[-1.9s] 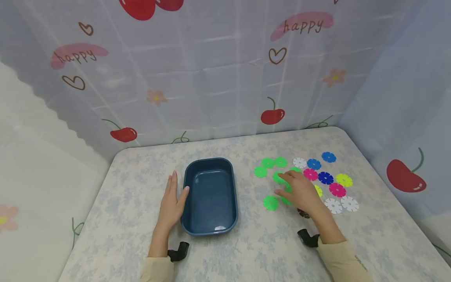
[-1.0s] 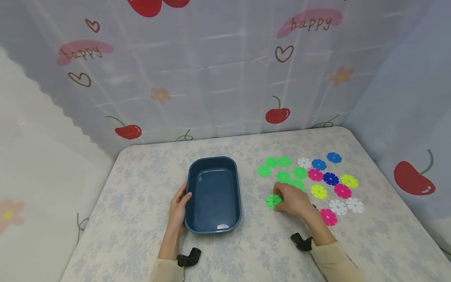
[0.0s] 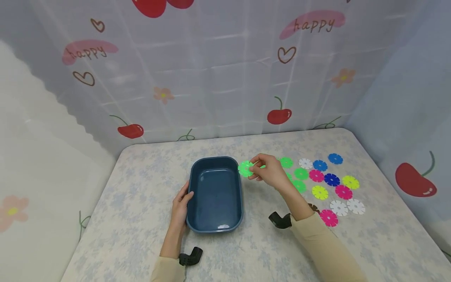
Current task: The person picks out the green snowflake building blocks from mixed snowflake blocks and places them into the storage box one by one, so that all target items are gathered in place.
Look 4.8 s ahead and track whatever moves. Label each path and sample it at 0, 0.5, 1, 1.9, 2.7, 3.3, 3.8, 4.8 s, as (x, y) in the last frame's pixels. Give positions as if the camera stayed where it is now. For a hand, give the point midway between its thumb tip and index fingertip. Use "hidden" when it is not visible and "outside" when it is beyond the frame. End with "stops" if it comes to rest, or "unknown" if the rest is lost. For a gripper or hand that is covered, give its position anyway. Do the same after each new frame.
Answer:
green snowflake block: (246, 169) (218, 166) (207, 170) (207, 175) stops
right hand: (251, 167) (224, 164) (214, 169) (213, 172) (213, 172) (237, 171) (294, 178) (298, 193)

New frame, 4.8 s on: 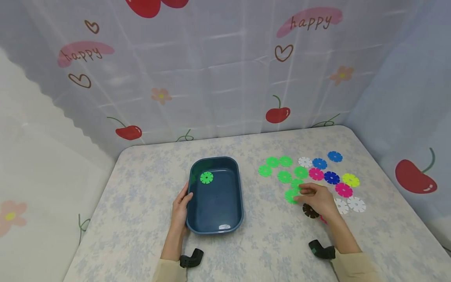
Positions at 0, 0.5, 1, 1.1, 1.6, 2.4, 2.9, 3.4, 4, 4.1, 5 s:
green snowflake block: (292, 197) (292, 197) (291, 196) (291, 197) (288, 197) (262, 176) (225, 175) (208, 180) (206, 187) (206, 188) (207, 191)
right hand: (298, 192) (295, 196) (296, 197) (296, 197) (293, 193) (267, 173) (231, 172) (215, 178) (212, 185) stops

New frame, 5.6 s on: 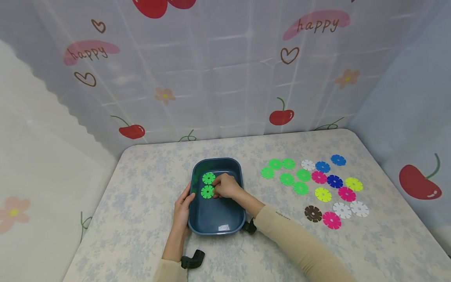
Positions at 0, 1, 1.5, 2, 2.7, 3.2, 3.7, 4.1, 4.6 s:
green snowflake block: (301, 188) (301, 188) (301, 188) (301, 188) (300, 187) (301, 189) (299, 183) (278, 178) (239, 182)
right hand: (215, 187) (277, 174) (303, 179) (304, 184) (303, 188) (305, 188) (304, 181) (284, 175) (244, 179)

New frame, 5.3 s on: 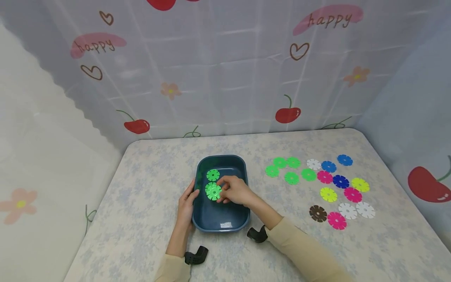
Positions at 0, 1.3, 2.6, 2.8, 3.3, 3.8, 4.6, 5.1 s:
green snowflake block: (214, 192) (214, 202) stops
right hand: (219, 190) (218, 199) (215, 195) (223, 194) (282, 172) (294, 171) (292, 177) (294, 176)

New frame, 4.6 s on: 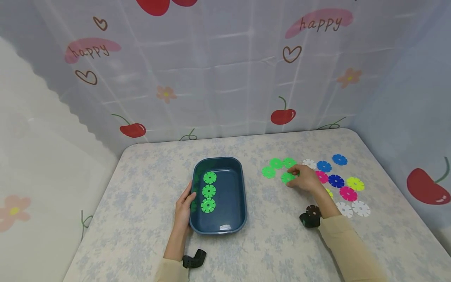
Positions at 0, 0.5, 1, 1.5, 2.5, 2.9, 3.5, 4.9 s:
green snowflake block: (288, 179) (289, 179) (286, 174) (264, 173) (213, 206) (209, 213) (210, 219) (207, 222)
right hand: (288, 178) (290, 177) (292, 172) (271, 171) (218, 202) (214, 209) (214, 215) (214, 217)

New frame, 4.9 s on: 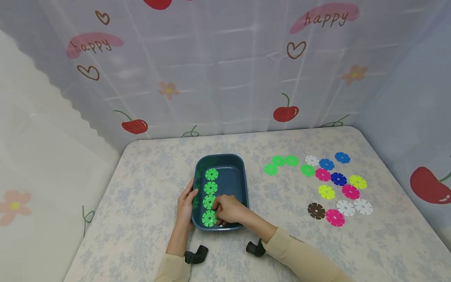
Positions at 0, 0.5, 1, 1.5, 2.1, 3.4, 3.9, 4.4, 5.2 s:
green snowflake block: (308, 170) (308, 170) (308, 170) (308, 170) (308, 170) (308, 168) (298, 164) (267, 163) (224, 199)
right hand: (216, 213) (212, 211) (235, 190) (305, 161) (314, 164) (310, 167) (302, 161) (272, 159) (226, 193)

